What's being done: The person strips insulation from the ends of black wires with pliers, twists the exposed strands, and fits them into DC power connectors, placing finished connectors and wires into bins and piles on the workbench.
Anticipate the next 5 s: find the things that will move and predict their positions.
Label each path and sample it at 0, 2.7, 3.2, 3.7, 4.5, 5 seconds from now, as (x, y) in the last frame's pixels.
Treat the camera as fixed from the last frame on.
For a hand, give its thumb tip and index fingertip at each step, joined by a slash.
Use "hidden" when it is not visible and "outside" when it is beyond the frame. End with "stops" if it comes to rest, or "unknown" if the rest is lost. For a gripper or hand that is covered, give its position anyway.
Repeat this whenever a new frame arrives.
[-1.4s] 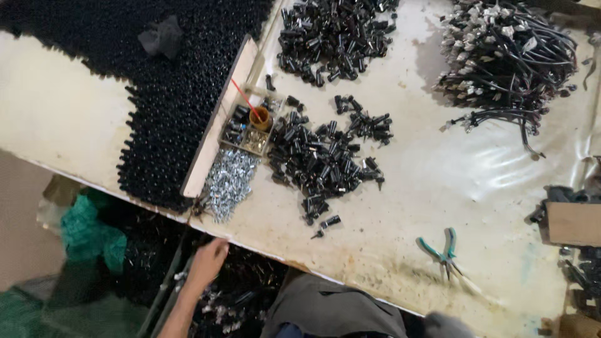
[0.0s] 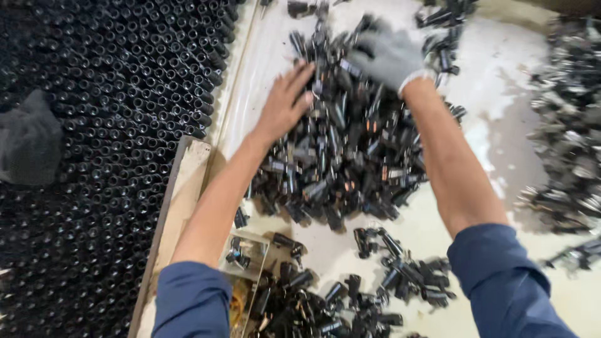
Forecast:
pile of black connectors: (343, 141) (360, 242) (347, 239) (362, 255) (369, 312) outside
left hand: (316, 95)/(315, 62) (334, 137)/(346, 101) (348, 131)/(345, 98) (342, 130)/(341, 106) (381, 239)/(384, 225) (365, 324)/(356, 313)

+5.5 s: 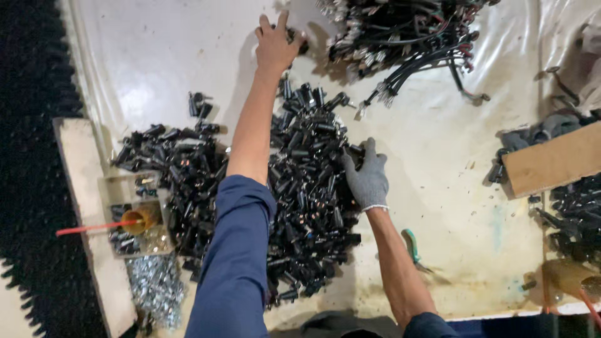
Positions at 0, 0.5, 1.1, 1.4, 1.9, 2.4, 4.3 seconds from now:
teal-handled pliers: (413, 252) (413, 252) (413, 252) (413, 252) (413, 252) (413, 252) outside
pile of black connectors: (282, 192) (269, 205) (244, 201) (248, 212) (232, 213) (226, 197) (220, 207)
bundle of black wires with white plugs: (404, 33) (404, 33) hidden hidden hidden hidden (382, 31)
left hand: (311, 36)/(293, 4) (328, 137)/(330, 127) (219, 213)/(224, 203) (293, 218)/(292, 200) (314, 221)/(312, 204) (226, 243)/(222, 228) (376, 179)/(371, 152)
right hand: (346, 156)/(374, 138) (323, 151)/(337, 132) (228, 254)/(233, 218) (330, 265)/(357, 224) (293, 254)/(320, 210) (258, 281)/(250, 254) outside

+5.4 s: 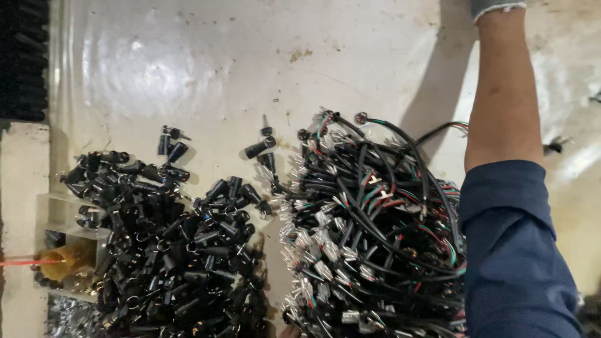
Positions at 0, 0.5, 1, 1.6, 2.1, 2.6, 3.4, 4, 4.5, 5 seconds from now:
teal-handled pliers: hidden (475, 281) (443, 202) outside hidden hidden outside outside outside outside
bundle of black wires with white plugs: (376, 235) (390, 225) (385, 214) (388, 263) (381, 255) (366, 271) (368, 321) outside outside outside
left hand: (322, 333)/(322, 311) (337, 335)/(327, 317) (336, 332)/(334, 305) (443, 308)/(431, 263) outside/(421, 331) outside outside outside outside outside

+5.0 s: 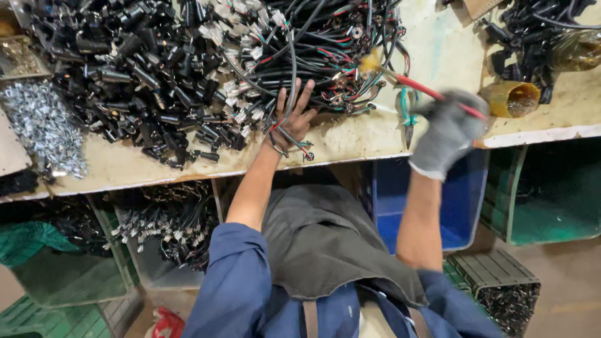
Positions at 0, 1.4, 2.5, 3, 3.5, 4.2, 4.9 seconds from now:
red-handled grease brush: (418, 86) (376, 17) (436, 49) (508, 120) (508, 120) (508, 120) hidden
left hand: (311, 113)/(316, 108) (312, 111)/(316, 105) (310, 114)/(315, 108) (308, 120)/(313, 111) (314, 118)/(316, 119) (321, 127)/(321, 115) (321, 122)/(319, 101)
right hand: (460, 98)/(458, 101) (392, 5)/(393, 14) (440, 67)/(448, 61) (499, 160)/(521, 140) (400, 122)/(423, 114) (405, 125)/(428, 119) (411, 127)/(431, 119)

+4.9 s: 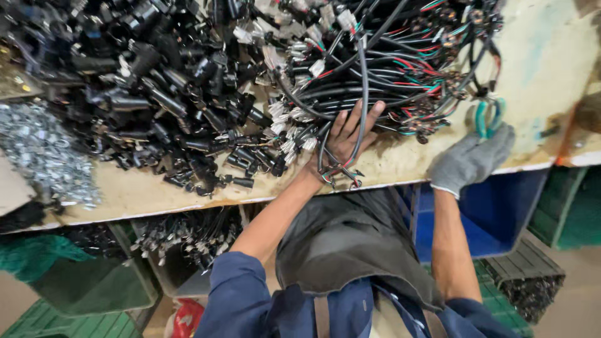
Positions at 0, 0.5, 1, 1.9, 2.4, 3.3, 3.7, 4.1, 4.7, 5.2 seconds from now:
black wire with white plug: (364, 103) (364, 103) (345, 88) (300, 88) (343, 147) (342, 117) (318, 116) (324, 112) hidden hidden
left hand: (375, 133)/(377, 109) (365, 118)/(371, 105) (373, 115)/(383, 91) (379, 106)/(380, 77) (375, 100)/(392, 79) (331, 160)/(343, 155) (368, 132)/(374, 121) (383, 122)/(380, 116) (354, 157)/(364, 148) (355, 166)/(364, 145)
right hand: (478, 133)/(505, 125) (418, 170)/(455, 153) (353, 161)/(354, 162) (305, 151)/(327, 131) (375, 229)/(360, 223) (386, 146)/(391, 148) (394, 152)/(397, 151) (398, 157)/(400, 161) (388, 164)/(404, 152) (377, 155)/(380, 138)

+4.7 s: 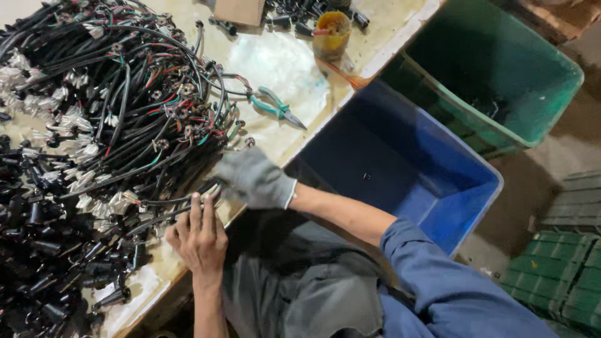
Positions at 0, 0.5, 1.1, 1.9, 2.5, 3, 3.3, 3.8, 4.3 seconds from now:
teal-handled pliers: (277, 108) (277, 108) (277, 108) (269, 115) (232, 206) (232, 218) (236, 214) (246, 206) (216, 191)
black wire with white plug: hidden hidden hidden hidden (193, 222) (189, 224) (173, 237) (173, 279) (264, 259)
black cylindrical connector: hidden hidden hidden hidden (114, 286) (197, 266) (215, 269) (226, 275) hidden
left hand: (214, 211)/(206, 195) (219, 216)/(202, 192) (241, 242)/(218, 230) (170, 292)/(150, 285) (139, 290)/(120, 275) (193, 277)/(203, 256) (220, 269)/(222, 253) (233, 273)/(224, 259) (234, 289)/(222, 269)
right hand: (229, 190)/(222, 171) (220, 192)/(201, 177) (208, 171)/(198, 164) (282, 126)/(279, 100) (241, 196)/(225, 191) (242, 208)/(230, 203) (224, 231)/(218, 224) (226, 235)/(224, 232) (225, 191)/(221, 187)

